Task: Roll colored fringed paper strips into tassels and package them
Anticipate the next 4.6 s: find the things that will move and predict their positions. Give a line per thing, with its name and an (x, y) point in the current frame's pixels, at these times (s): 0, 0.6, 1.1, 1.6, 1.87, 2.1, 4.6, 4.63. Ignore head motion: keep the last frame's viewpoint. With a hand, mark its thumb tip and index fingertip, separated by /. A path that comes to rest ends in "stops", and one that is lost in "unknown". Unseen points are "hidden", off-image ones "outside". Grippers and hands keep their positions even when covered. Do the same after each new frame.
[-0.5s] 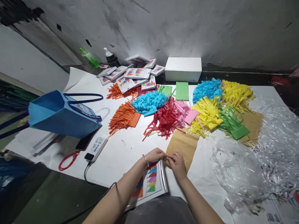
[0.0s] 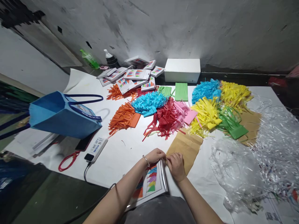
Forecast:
printed tassel package: (150, 182) (150, 182) (148, 178) (140, 207) (136, 218) (139, 217) (131, 90) (131, 90)
left hand: (166, 155)/(166, 161) (165, 156)/(165, 162) (160, 145)/(161, 145) (139, 188)/(146, 183) (132, 204)/(140, 199) (132, 219)/(141, 211) unknown
right hand: (168, 159)/(167, 161) (168, 158)/(167, 161) (165, 167)/(167, 159) (169, 185)/(170, 182) (143, 212)/(148, 214) (147, 207)/(148, 213) (278, 195)/(270, 184) (276, 194)/(267, 182)

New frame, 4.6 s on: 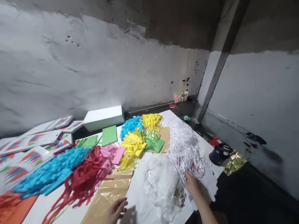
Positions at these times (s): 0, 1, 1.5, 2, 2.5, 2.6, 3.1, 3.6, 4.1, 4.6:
stack of green fringed paper: (154, 141) (151, 143) (130, 198) (125, 208) (118, 218) outside outside outside outside outside
right hand: (188, 180)/(183, 175) (154, 144)/(154, 143) (155, 164)/(153, 159) (180, 192)/(178, 193) outside outside outside outside outside outside

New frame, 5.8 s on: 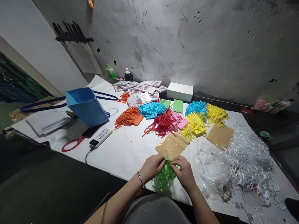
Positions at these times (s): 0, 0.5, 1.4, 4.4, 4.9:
stack of green fringed paper: (165, 174) (166, 173) (164, 174) (204, 138) (204, 138)
left hand: (165, 161)/(165, 165) (168, 160)/(167, 166) (167, 159)/(165, 165) (209, 164)/(208, 159) (164, 165)/(169, 164)

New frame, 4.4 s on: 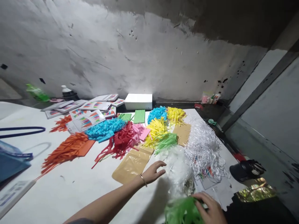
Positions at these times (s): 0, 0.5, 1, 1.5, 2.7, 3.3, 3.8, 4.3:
green fringed paper sheet: hidden (115, 199) outside (114, 184) (100, 197) (101, 196) (106, 196) (104, 197)
left hand: (165, 173)/(167, 167) (104, 206)/(111, 201) (58, 202)/(65, 214) (74, 208)/(85, 203) (93, 212)/(97, 213) (94, 207)/(97, 209) stops

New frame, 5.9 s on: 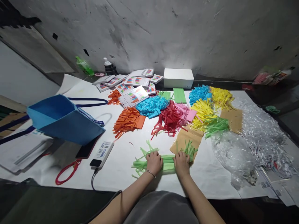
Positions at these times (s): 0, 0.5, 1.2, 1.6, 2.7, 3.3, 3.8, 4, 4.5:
green fringed paper sheet: (168, 163) (166, 163) (166, 164) (166, 164) (169, 165) (164, 164) (173, 161) (170, 156) (170, 156)
rolled green paper tassel: hidden hidden hidden hidden hidden hidden (241, 174) (224, 190) (220, 186)
left hand: (162, 158)/(161, 160) (164, 162)/(165, 163) (164, 161)/(163, 159) (164, 162)/(165, 161) (164, 161)/(165, 162) (163, 161)/(166, 160) (165, 166)/(169, 165) (192, 178)/(194, 174) (227, 185)/(216, 184)
right hand: (174, 158)/(174, 157) (168, 163)/(168, 162) (169, 161)/(168, 163) (166, 162)/(167, 162) (175, 161)/(174, 163) (170, 159)/(169, 162) (263, 187)/(251, 177) (221, 194)/(212, 189) (229, 183)/(222, 182)

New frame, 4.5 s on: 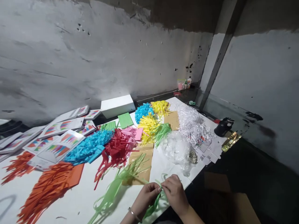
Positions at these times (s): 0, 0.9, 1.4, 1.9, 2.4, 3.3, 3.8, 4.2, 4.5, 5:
rolled green paper tassel: (158, 193) (175, 182) (176, 183) (179, 177) (183, 165) (184, 164) (184, 166) (180, 172) (178, 181) (178, 180)
left hand: (162, 188)/(159, 194) (162, 151)/(163, 151) (165, 146)/(163, 151) (175, 151)/(174, 153) (181, 156)/(179, 159) (182, 159)/(180, 162) (184, 160)/(182, 163) (184, 156)/(183, 156) (182, 157)/(184, 155) (179, 155)/(178, 153)
right hand: (163, 184)/(160, 188) (178, 172)/(178, 178) (180, 176)/(181, 182) (183, 168)/(182, 173) (186, 161)/(185, 167) (185, 162)/(181, 166) (186, 163)/(184, 168) (180, 176)/(180, 181) (180, 183)/(179, 187) (182, 180)/(181, 186)

